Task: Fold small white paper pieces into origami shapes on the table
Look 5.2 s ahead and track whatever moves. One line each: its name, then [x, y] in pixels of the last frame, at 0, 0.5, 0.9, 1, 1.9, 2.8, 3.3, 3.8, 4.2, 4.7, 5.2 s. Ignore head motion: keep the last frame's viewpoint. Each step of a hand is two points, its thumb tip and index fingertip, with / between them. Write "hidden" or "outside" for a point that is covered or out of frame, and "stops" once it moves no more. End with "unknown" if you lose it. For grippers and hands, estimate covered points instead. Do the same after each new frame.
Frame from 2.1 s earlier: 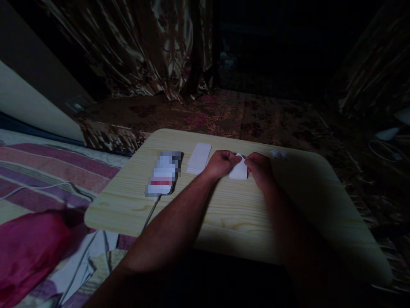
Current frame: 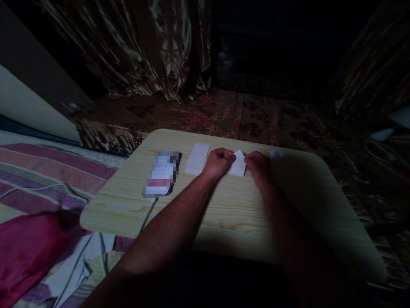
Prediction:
left hand: [237, 157]/[233, 158] [240, 161]/[236, 163] [241, 163]/[237, 165] [241, 164]/[237, 166] [241, 165]/[237, 166] [240, 162]/[237, 164] [243, 165]/[238, 166] [244, 166]/[239, 167] stops

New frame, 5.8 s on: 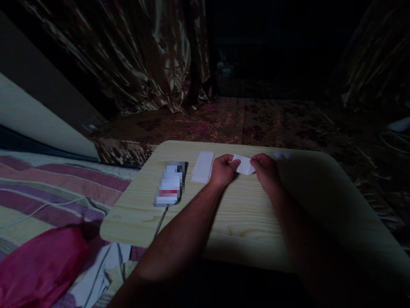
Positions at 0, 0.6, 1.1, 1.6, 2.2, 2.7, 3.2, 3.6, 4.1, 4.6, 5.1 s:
left hand: [241, 160]/[238, 164] [242, 161]/[239, 163] [237, 156]/[233, 159] [242, 160]/[240, 158] [238, 161]/[239, 156] [237, 163]/[238, 161] [236, 161]/[235, 159] [236, 161]/[235, 156] [244, 163]/[238, 157] [241, 161]/[238, 157] [247, 168]/[244, 154]
right hand: [251, 160]/[251, 161] [252, 159]/[252, 160] [247, 164]/[249, 165] [247, 162]/[248, 162] [247, 163]/[247, 162] [245, 165]/[244, 164] [246, 165]/[240, 160] [245, 168]/[239, 165] [246, 165]/[241, 158] [247, 162]/[245, 162] [249, 161]/[248, 162]

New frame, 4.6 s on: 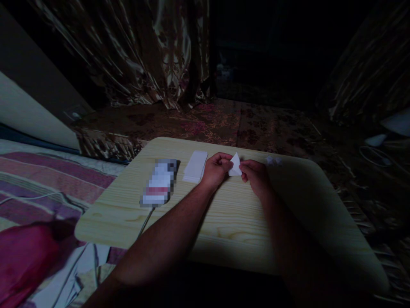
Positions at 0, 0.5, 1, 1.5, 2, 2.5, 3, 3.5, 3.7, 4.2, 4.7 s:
left hand: [234, 163]/[231, 159] [240, 171]/[238, 157] [242, 171]/[240, 160] [237, 165]/[235, 158] [233, 163]/[232, 156] [234, 162]/[233, 156] [240, 170]/[239, 162] [240, 169]/[240, 163] stops

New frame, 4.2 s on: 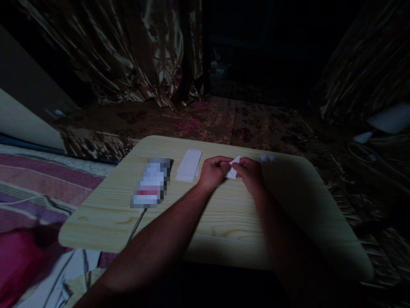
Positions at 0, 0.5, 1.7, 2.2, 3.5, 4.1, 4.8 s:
right hand: [234, 163]/[234, 167] [233, 163]/[235, 168] [237, 160]/[235, 164] [237, 160]/[236, 164] [238, 159]/[238, 162] [239, 159]/[239, 160] unknown

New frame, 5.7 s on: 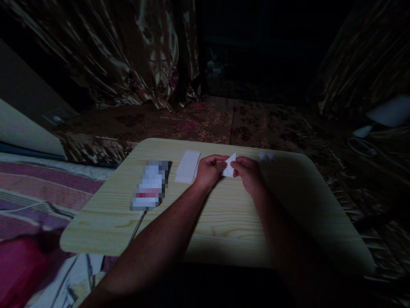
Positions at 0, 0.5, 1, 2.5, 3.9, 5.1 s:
right hand: [232, 163]/[233, 166] [231, 163]/[233, 168] [227, 166]/[230, 169] [234, 161]/[236, 166] [240, 158]/[239, 162] [238, 161]/[239, 161]

